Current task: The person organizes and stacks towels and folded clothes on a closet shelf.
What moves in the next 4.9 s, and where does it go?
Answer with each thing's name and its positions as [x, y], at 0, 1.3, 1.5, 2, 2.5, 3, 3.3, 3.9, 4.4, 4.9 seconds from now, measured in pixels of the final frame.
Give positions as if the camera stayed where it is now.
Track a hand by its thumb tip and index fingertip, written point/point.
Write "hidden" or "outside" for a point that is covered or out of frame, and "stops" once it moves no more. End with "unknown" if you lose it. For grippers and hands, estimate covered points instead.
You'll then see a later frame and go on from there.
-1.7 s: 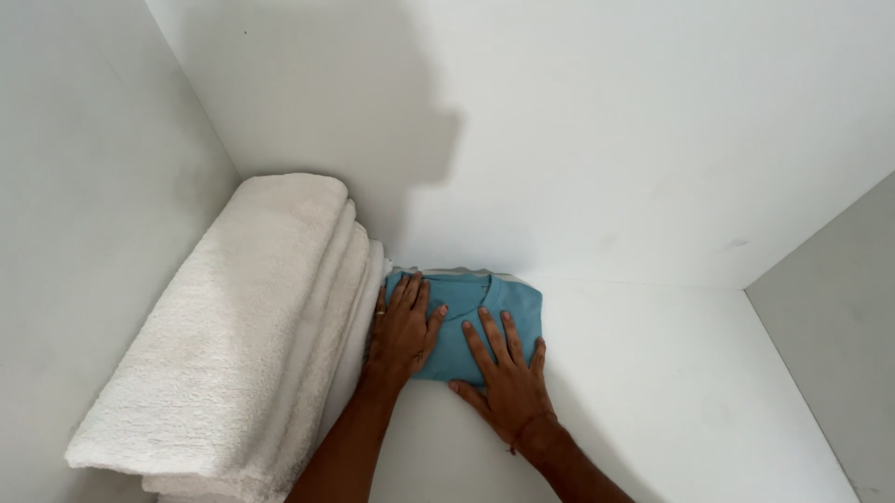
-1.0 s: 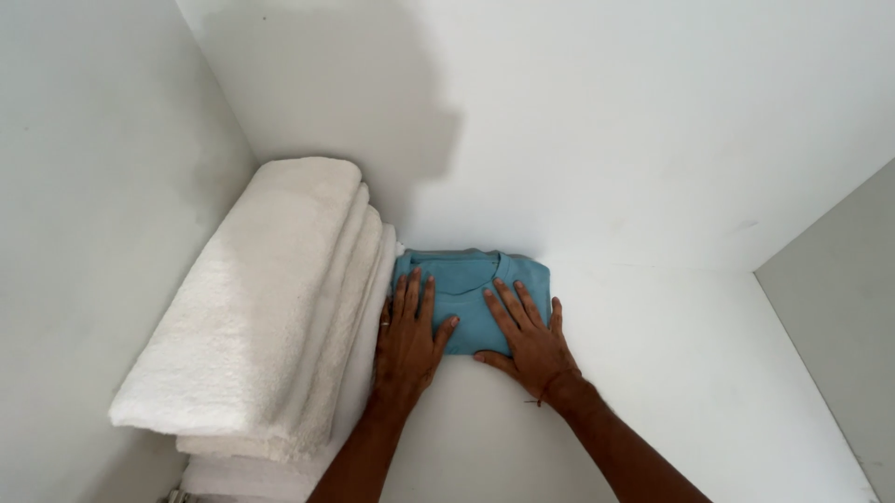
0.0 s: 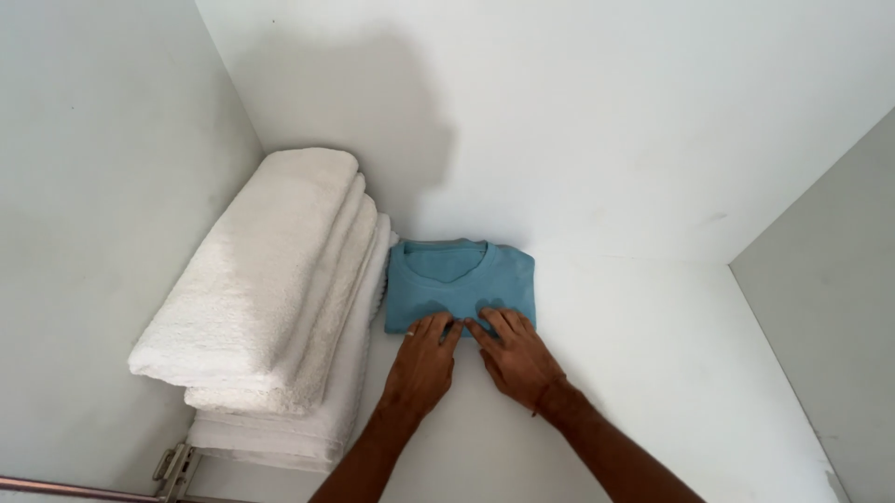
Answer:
left hand: [434, 351]/[445, 326] [444, 379]/[410, 348] [428, 376]/[411, 361] outside/[439, 460] outside outside unknown
right hand: [485, 350]/[469, 321] [515, 356]/[513, 341] [550, 362]/[537, 360] outside/[546, 491] outside unknown

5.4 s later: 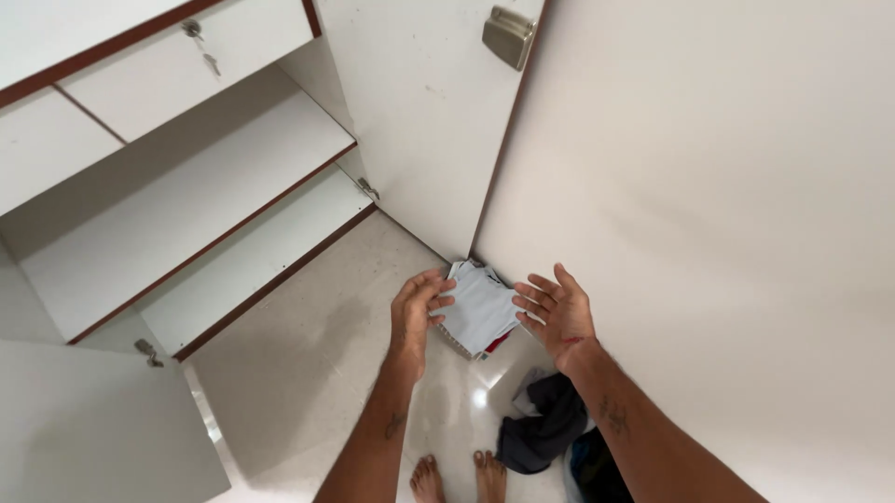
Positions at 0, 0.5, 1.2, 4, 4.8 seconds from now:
light gray folded t-shirt: [477, 307] [477, 307] [477, 307] outside [8, 45]
left hand: [438, 278]/[443, 273] [458, 297]/[459, 293] [471, 325]/[460, 329] outside outside
right hand: [559, 261]/[528, 276] [542, 294]/[529, 305] [509, 324]/[511, 334] outside outside

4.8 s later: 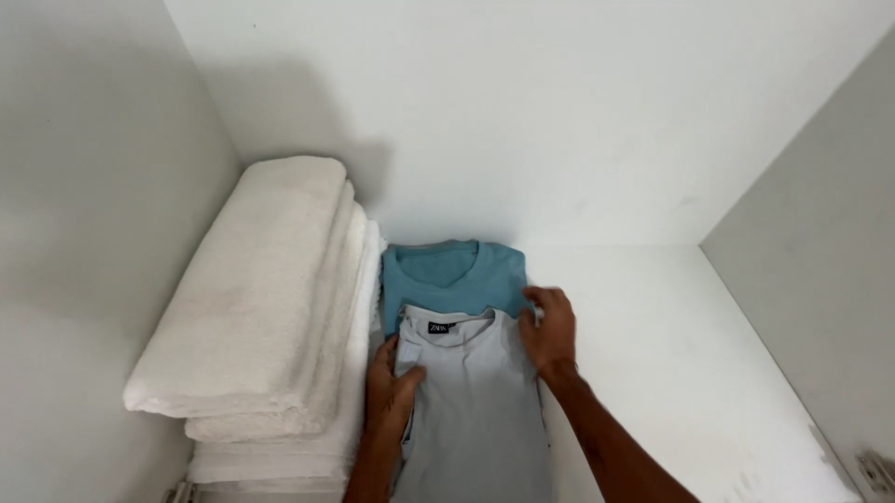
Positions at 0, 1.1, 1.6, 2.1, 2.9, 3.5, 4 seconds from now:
teal folded t-shirt: [453, 284] [464, 274] [460, 253] [460, 294] [465, 294] [467, 300] [464, 282]
light gray folded t-shirt: [470, 408] [479, 395] [469, 356] [475, 362] [463, 361] [462, 360] [457, 341]
left hand: [418, 355]/[411, 339] [502, 411]/[480, 368] [501, 363]/[474, 321] [482, 323]/[458, 288] [464, 362]/[442, 340] [445, 357]/[442, 325] [430, 322]/[432, 291]
right hand: [527, 310]/[526, 290] [473, 297]/[452, 266] [478, 247]/[457, 218] [467, 309]/[447, 274] [472, 334]/[452, 291] [482, 343]/[463, 302] [483, 318]/[462, 280]

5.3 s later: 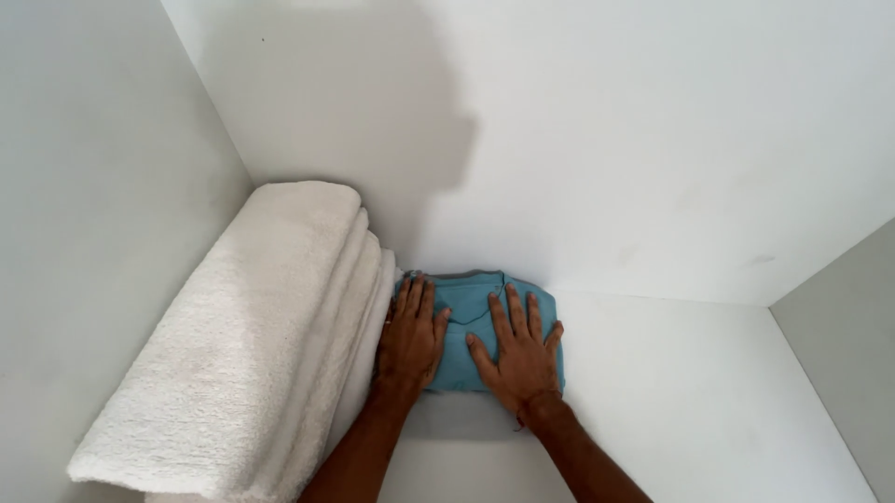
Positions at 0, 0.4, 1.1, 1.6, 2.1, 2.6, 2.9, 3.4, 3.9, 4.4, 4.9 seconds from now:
left hand: [444, 306]/[428, 278] [470, 354]/[448, 316] [473, 397]/[452, 350] [451, 487]/[427, 432] outside outside outside unknown
right hand: [469, 337]/[496, 292] [474, 341]/[490, 301] [503, 387]/[494, 343] [514, 472]/[529, 435] outside outside unknown

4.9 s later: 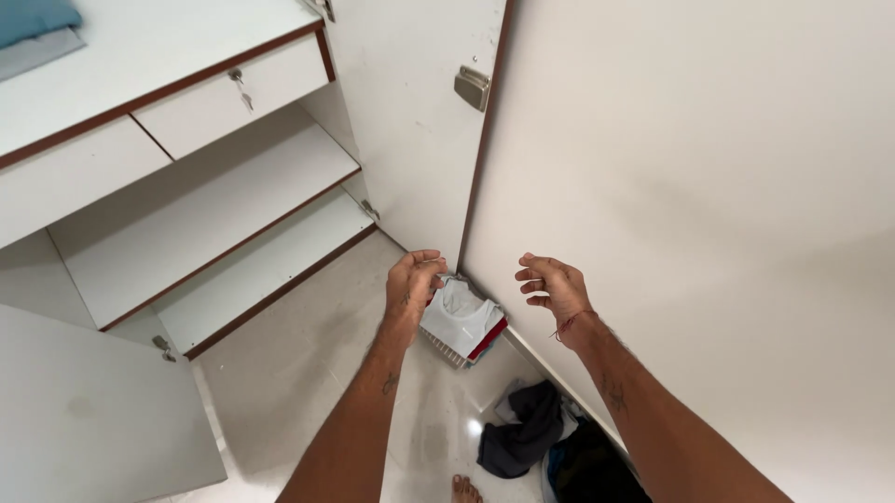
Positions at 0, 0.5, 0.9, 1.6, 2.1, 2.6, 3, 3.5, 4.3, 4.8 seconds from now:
white folded tank top: [460, 317] [460, 317] [460, 317] [460, 317] [455, 331] [437, 299] [370, 202] [238, 77] outside outside
left hand: [443, 267]/[439, 258] [445, 275]/[442, 271] [446, 286]/[445, 280] [435, 340]/[424, 344] [438, 331]/[435, 337] [414, 282]/[417, 283] [321, 181]/[326, 177] [78, 27]/[147, 54] outside outside
right hand: [526, 260]/[520, 270] [498, 274]/[493, 280] [490, 283]/[486, 292] [467, 353]/[463, 358] [465, 344]/[465, 349] [460, 287]/[459, 283] [396, 182]/[398, 166] [241, 19]/[255, 25] outside outside

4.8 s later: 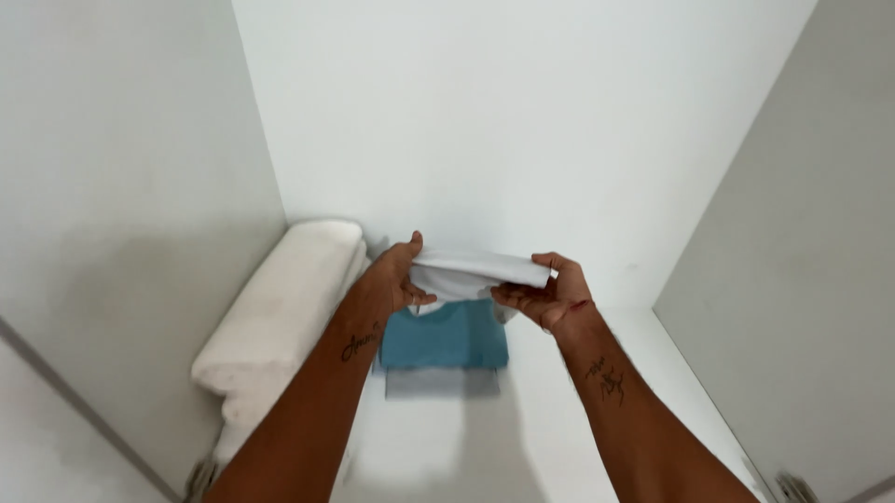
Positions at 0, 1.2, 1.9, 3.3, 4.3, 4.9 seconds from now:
white folded tank top: [473, 274] [457, 285] [459, 306] [453, 325] [459, 320] [461, 324]
left hand: [419, 229]/[415, 254] [431, 300]/[419, 306] [433, 332]/[424, 346] [481, 340]/[473, 319] [437, 307]/[428, 305] [428, 300]/[427, 302]
right hand: [538, 256]/[518, 267] [497, 293]/[495, 299] [491, 328]/[511, 329] [466, 303]/[476, 304] [466, 328]/[477, 306] [468, 335]/[480, 312]

